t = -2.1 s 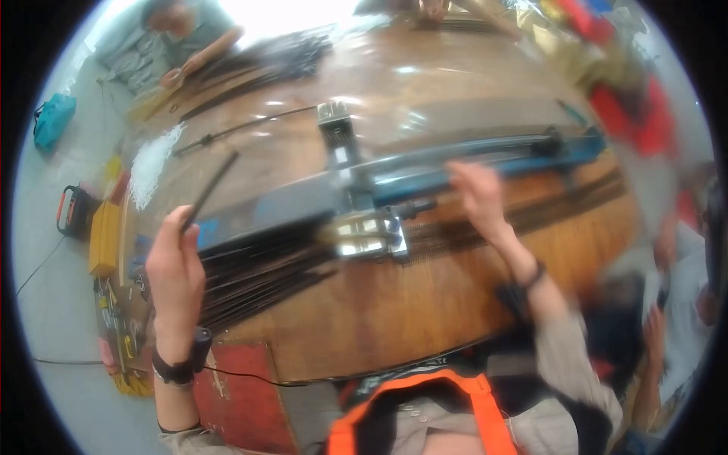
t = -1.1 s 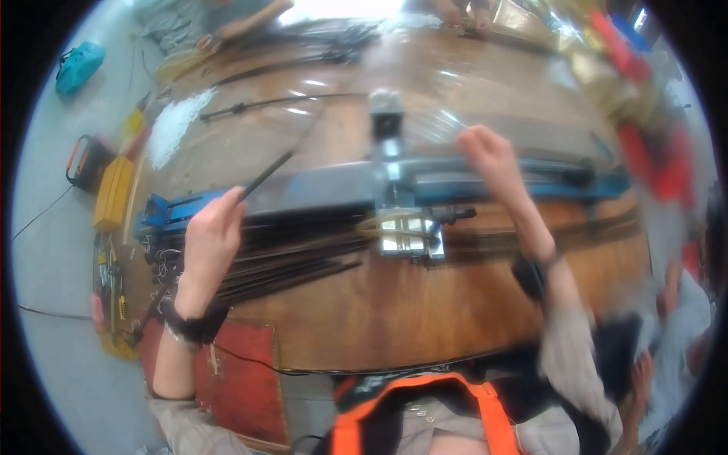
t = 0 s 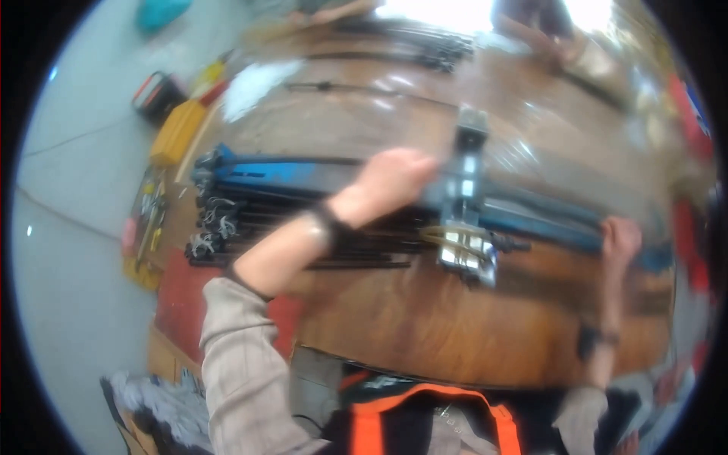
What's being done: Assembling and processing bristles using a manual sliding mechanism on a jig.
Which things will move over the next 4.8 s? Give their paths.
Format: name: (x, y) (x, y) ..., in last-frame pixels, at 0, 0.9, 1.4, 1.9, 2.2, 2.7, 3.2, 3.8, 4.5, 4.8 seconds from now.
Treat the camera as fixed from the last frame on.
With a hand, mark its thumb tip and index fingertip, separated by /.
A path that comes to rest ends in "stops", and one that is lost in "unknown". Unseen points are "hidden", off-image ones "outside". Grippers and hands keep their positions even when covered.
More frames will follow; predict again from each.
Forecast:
black tube shaft with end fitting: (324, 163) (309, 164) (313, 146) (338, 160) (345, 165) (368, 167) (336, 122) (379, 106) stops
black tube shaft with end fitting: hidden hidden hidden hidden hidden hidden hidden (329, 287) (354, 306) (388, 261)
long thin coil spring: (523, 199) (529, 200) (530, 195) (540, 205) hidden hidden hidden hidden hidden hidden
long thin coil spring: hidden hidden hidden hidden hidden hidden hidden hidden (537, 330) (547, 304)
left hand: (425, 176)/(423, 172) (439, 175)/(427, 171) (447, 171)/(435, 163) (453, 181)/(444, 175) (440, 179)/(428, 179) (440, 176)/(431, 179) (386, 142)/(388, 135) (379, 292)/(376, 286) (434, 325)/(424, 320) (451, 281)/(458, 276)
right hand: (607, 223)/(609, 223) (610, 224)/(613, 222) (609, 226)/(612, 222) (615, 232)/(619, 224) (545, 255)/(551, 237) (512, 266)/(517, 248) (491, 279)/(495, 270) (458, 318)/(451, 305) (477, 324)/(471, 300) (493, 288)/(493, 255)

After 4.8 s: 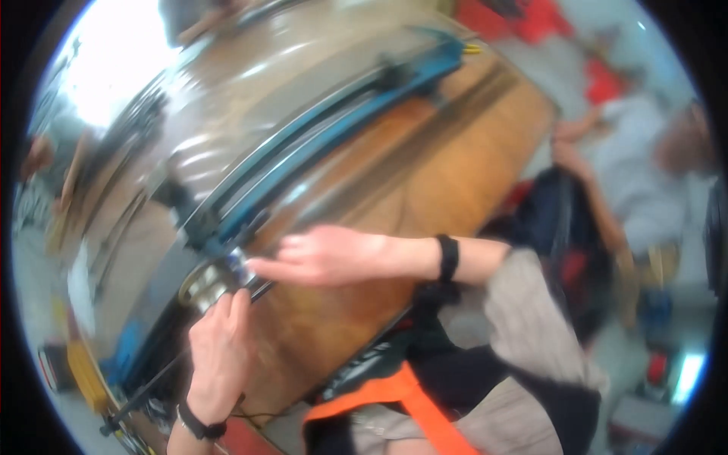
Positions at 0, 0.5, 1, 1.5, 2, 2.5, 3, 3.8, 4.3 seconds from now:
black tube shaft with end fitting: (193, 349) (196, 305) (184, 323) (179, 341) (215, 361) (250, 378) (258, 379) (234, 335) (228, 345)
long thin coil spring: (358, 222) (366, 182) (346, 170) (325, 185) (329, 231) (346, 281) (348, 281) (362, 206) (336, 239)
left hand: (250, 308)/(250, 299) (257, 256)/(265, 228) (218, 282)/(222, 256) (212, 306)/(209, 283) (234, 340)/(227, 312) (264, 359)/(263, 336) (278, 363)/(274, 338) (249, 322)/(251, 294) (246, 327)/(248, 301)
right hand: (300, 264)/(259, 253) (318, 214)/(304, 188) (310, 193)/(322, 175) (299, 207)/(304, 189) (308, 258)/(310, 243) (321, 303)/(319, 290) (328, 299)/(326, 293) (335, 217)/(322, 190) (298, 239)/(283, 219)

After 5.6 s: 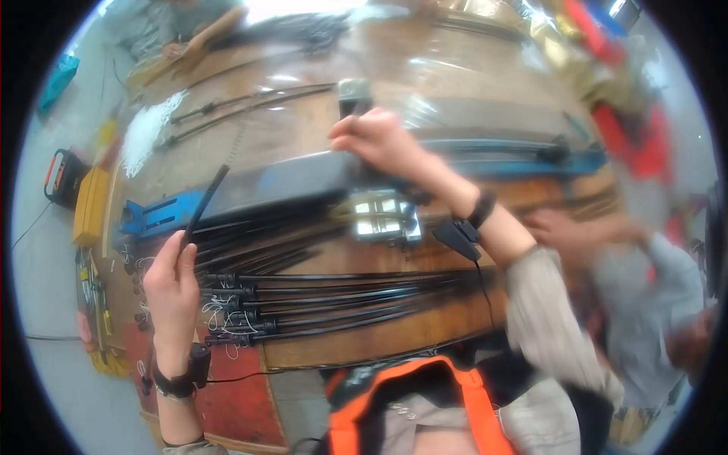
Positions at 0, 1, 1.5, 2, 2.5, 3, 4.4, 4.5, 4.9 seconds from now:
black tube shaft with end fitting: (179, 253) (169, 258) (238, 180) (247, 175) (243, 183) (241, 176) (245, 102) stops
black tube shaft with end fitting: hidden hidden hidden hidden hidden hidden (308, 282) (313, 281) (325, 283)
long thin coil spring: (284, 91) (337, 125) (436, 145) (444, 151) hidden hidden hidden hidden hidden
long thin coil spring: hidden hidden hidden hidden hidden hidden (493, 249) (499, 249) (523, 247)
left hand: (186, 245)/(181, 231) (190, 230)/(184, 215) (326, 157)/(317, 159) (338, 158)/(324, 163) (319, 158)/(311, 161) (322, 154)/(317, 157) (334, 282)/(353, 258) (338, 285)/(357, 260) (353, 287)/(380, 259)
right hand: (336, 140)/(335, 136) (434, 133)/(426, 135) (532, 147)/(530, 146) (537, 161)/(533, 146) (460, 225)/(462, 210) (440, 208)/(438, 191) (418, 259)/(420, 255) (420, 264)/(422, 256) (438, 264)/(444, 240)

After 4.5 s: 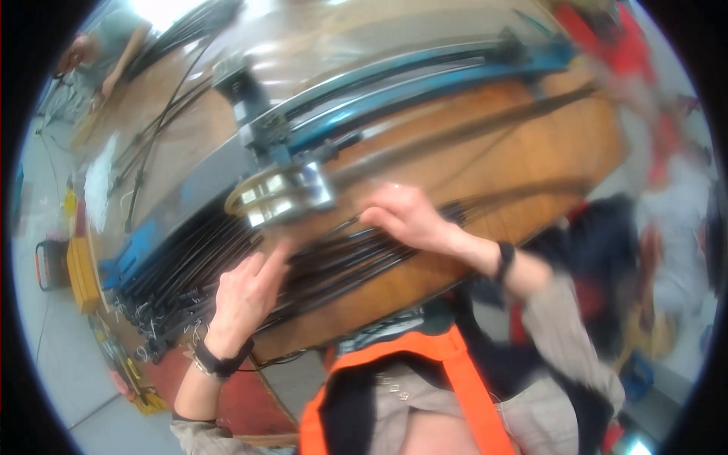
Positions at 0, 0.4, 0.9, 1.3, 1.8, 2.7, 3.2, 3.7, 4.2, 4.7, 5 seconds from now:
black tube shaft with end fitting: (253, 276) (257, 279) (241, 195) (229, 170) (186, 214) (108, 234) (123, 283) (155, 227) (160, 205) (165, 202) (175, 192)
long thin coil spring: (455, 180) (485, 171) (467, 113) (467, 101) (447, 107) (310, 41) (175, 121) (319, 91) (343, 86) hidden hidden
left hand: (282, 271)/(289, 240) (293, 270)/(306, 234) (273, 178)/(292, 137) (273, 154)/(300, 115) (197, 209)/(205, 167) (109, 238)/(104, 221) (126, 274)/(119, 260) (199, 181)/(198, 178) (229, 149)/(222, 158) (220, 155)/(216, 162) (217, 156)/(214, 161)
right hand: (360, 222)/(363, 211) (380, 217)/(377, 189) (441, 114)/(452, 84) (403, 124)/(408, 82) (406, 116)/(407, 92) (295, 100)/(287, 97) (220, 145)/(217, 142) (467, 47)/(464, 45) (465, 51)/(464, 49) (407, 96)/(394, 79) (385, 137)/(369, 121)

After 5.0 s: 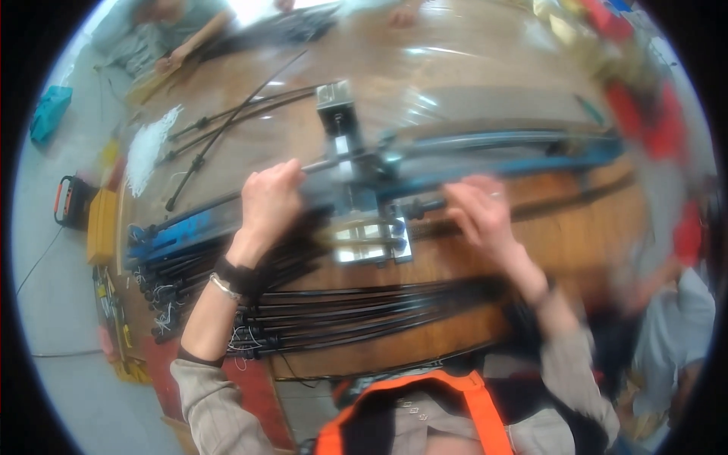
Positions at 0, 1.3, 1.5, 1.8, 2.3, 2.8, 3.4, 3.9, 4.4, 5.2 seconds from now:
black tube shaft with end fitting: hidden (251, 253) (266, 282) (300, 304) (308, 264) (352, 189) (282, 193) (242, 217) (172, 233) (228, 210)
long thin coil spring: hidden hidden (493, 236) (503, 246) (538, 233) (553, 198) (535, 204) (508, 185) (401, 94) (413, 143)
left hand: (297, 174)/(293, 178) (286, 256)/(294, 246) (306, 282)/(320, 267) (356, 301)/(364, 285) (378, 272)/(403, 252) (412, 188)/(455, 160) (350, 197)/(384, 172) (289, 207)/(310, 178) (172, 235)/(169, 204) (276, 191)/(279, 176)
right hand: (458, 205)/(450, 188) (429, 257)/(422, 245) (406, 267)/(409, 257) (412, 291)/(410, 275) (476, 236)/(489, 209) (521, 188)/(529, 170) (490, 199)/(495, 172) (471, 188)/(480, 159) (332, 151)/(327, 145) (532, 134)/(531, 131)

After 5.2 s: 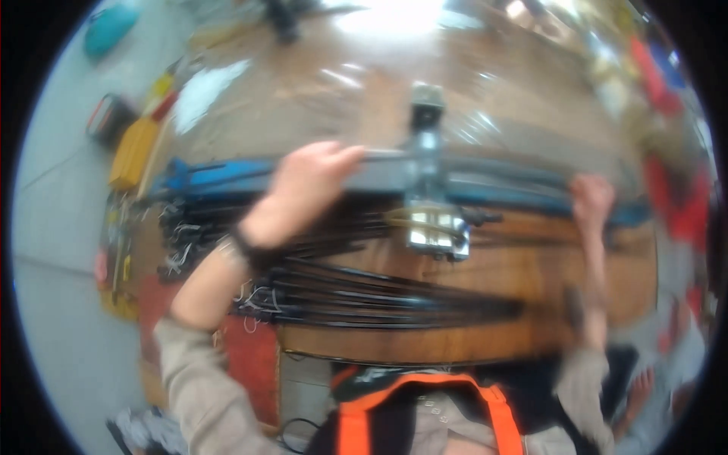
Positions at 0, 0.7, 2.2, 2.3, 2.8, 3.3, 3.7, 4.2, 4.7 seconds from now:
black tube shaft with end fitting: (284, 171) (298, 158) (303, 138) (297, 135) (282, 144) (303, 151) (303, 151) hidden hidden
black tube shaft with end fitting: hidden hidden hidden hidden hidden (291, 255) (371, 277) (414, 271) (394, 234)
long thin coil spring: (483, 163) (498, 170) hidden hidden hidden hidden hidden hidden hidden
long thin coil spring: hidden hidden hidden hidden hidden hidden (558, 291) (560, 305) (557, 271)
left hand: (351, 166)/(359, 152) (403, 158)/(385, 158) (354, 139)/(357, 139) (346, 140)/(352, 137) (332, 139)/(335, 129) (364, 244)/(366, 245) (440, 289)/(460, 274) (426, 280)/(453, 264) (401, 242)/(431, 222)
right hand: (578, 185)/(578, 182) (580, 188)/(581, 184) (487, 306)/(497, 296) (481, 310)/(491, 300) (476, 305)/(481, 298) (484, 294)/(486, 289) (507, 279)/(517, 268) (515, 279)/(533, 260) (540, 280)/(557, 263)

